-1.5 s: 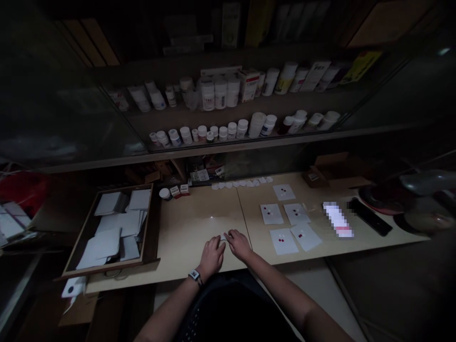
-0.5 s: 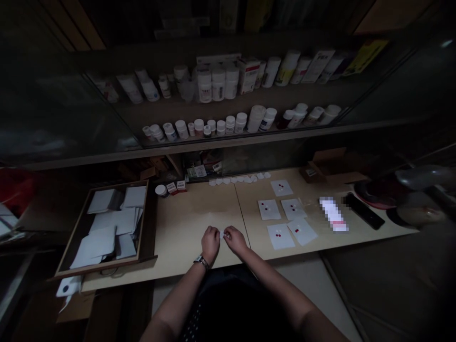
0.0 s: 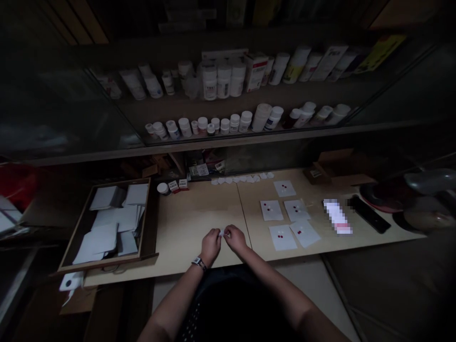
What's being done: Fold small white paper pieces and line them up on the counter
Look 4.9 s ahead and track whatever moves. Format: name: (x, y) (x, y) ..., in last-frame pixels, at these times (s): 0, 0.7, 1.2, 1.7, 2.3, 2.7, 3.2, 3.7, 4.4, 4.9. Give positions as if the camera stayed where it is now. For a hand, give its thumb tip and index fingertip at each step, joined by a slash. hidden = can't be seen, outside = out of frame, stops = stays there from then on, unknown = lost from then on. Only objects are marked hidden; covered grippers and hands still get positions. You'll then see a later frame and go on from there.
left hand: (219, 236)/(221, 234) (220, 237)/(221, 233) (220, 235)/(221, 237) (220, 233)/(221, 236) (220, 233)/(221, 236) (219, 235)/(220, 238) (222, 235)/(223, 237) (221, 234)/(224, 235) (220, 233)/(222, 231) (216, 232)/(220, 223)
right hand: (227, 234)/(225, 235) (224, 235)/(223, 235) (225, 234)/(224, 236) (225, 236)/(220, 234) (224, 237)/(220, 234) (221, 237)/(221, 236) (223, 235)/(222, 235) (223, 234)/(223, 235) (225, 232)/(222, 229) (226, 226)/(224, 225)

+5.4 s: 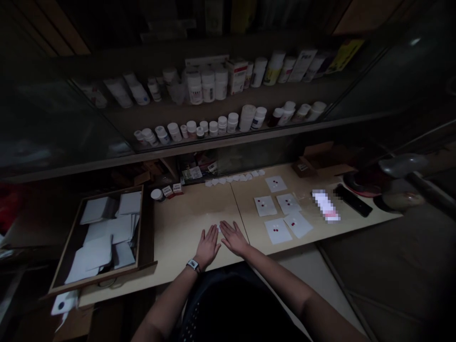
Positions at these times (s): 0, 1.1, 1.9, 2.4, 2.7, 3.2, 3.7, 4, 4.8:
small folded white paper packet: (219, 231) (263, 174) (267, 171) stops
white paper square with pills: (265, 205) (265, 205) (265, 205) (265, 205) (264, 206) (255, 207) (232, 218) (222, 226) (218, 229)
left hand: (219, 244)/(220, 230) (221, 229)/(223, 222) (227, 229)/(230, 223) (253, 229)/(257, 217) (258, 221)/(262, 213) (255, 228)/(255, 217) (235, 241)/(234, 228) (225, 249)/(225, 237) (217, 244)/(221, 238)
right hand: (224, 239)/(218, 227) (263, 179)/(263, 179) (277, 192)/(273, 191) (266, 220)/(264, 214) (268, 219)/(267, 213) (258, 221)/(257, 214) (238, 233)/(236, 224) (230, 241)/(226, 231) (228, 241)/(224, 234)

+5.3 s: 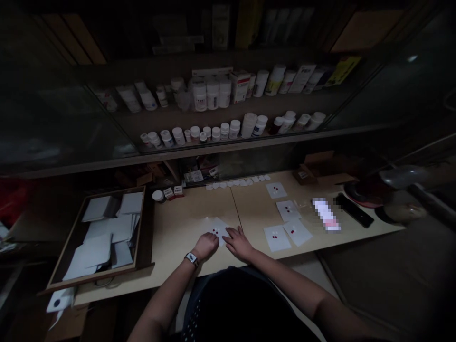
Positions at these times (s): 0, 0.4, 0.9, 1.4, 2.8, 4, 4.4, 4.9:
left hand: (217, 243)/(216, 244) (216, 242)/(216, 241) (221, 253)/(219, 241) (219, 252)/(219, 242) (215, 239)/(217, 240) (212, 230)/(215, 228) (214, 231)/(217, 226) (223, 245)/(223, 231)
right hand: (227, 245)/(222, 238) (228, 243)/(222, 238) (218, 238)/(213, 233) (217, 239)/(212, 233) (226, 240)/(223, 237) (225, 230)/(222, 230) (227, 236)/(221, 231) (228, 237)/(221, 230)

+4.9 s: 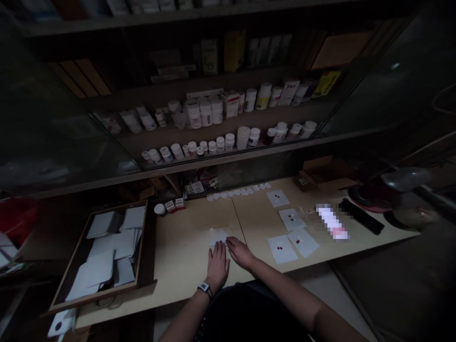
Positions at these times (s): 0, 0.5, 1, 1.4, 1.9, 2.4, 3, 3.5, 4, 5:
left hand: (226, 259)/(225, 244) (225, 261)/(224, 245) (226, 256)/(225, 243) (220, 255)/(225, 244) (227, 259)/(227, 261) (223, 253)/(226, 255) (219, 245)/(219, 240) (218, 246)/(220, 238) (223, 254)/(225, 242) (216, 236)/(217, 230)
right hand: (230, 250)/(224, 242) (232, 253)/(224, 244) (232, 256)/(226, 247) (235, 262)/(224, 247) (234, 254)/(223, 244) (233, 252)/(223, 246) (225, 243)/(225, 244) (225, 241)/(226, 243) (228, 247)/(223, 242) (228, 253)/(222, 241)

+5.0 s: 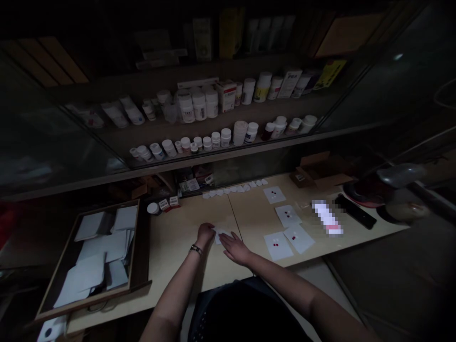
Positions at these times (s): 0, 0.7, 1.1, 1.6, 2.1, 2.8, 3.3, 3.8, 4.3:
left hand: (212, 234)/(213, 227) (214, 236)/(215, 235) (214, 234)/(215, 235) (213, 235)/(215, 237) (214, 241)/(219, 237) (216, 249)/(218, 237) (222, 254)/(224, 240) (220, 242)/(223, 237) (222, 242)/(222, 240)
right hand: (225, 252)/(218, 239) (225, 252)/(218, 240) (223, 249)/(217, 238) (222, 250)/(215, 239) (222, 251)/(217, 241) (225, 243)/(217, 235) (224, 242)/(218, 232) (224, 229)/(219, 226) (225, 233)/(220, 228)

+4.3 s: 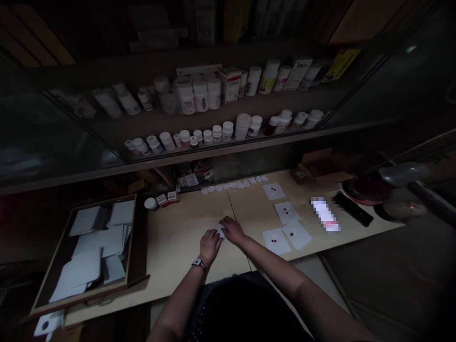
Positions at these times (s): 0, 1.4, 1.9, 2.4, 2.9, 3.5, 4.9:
left hand: (220, 237)/(220, 236) (222, 250)/(222, 239) (225, 250)/(223, 238) (222, 252)/(223, 239) (222, 254)/(222, 240) (223, 253)/(223, 240) (223, 258)/(224, 242)
right hand: (223, 229)/(219, 224) (223, 229)/(221, 231) (223, 232)/(222, 234) (223, 231)/(221, 231) (220, 232)/(219, 233) (224, 240)/(219, 237) (224, 241)/(219, 239)

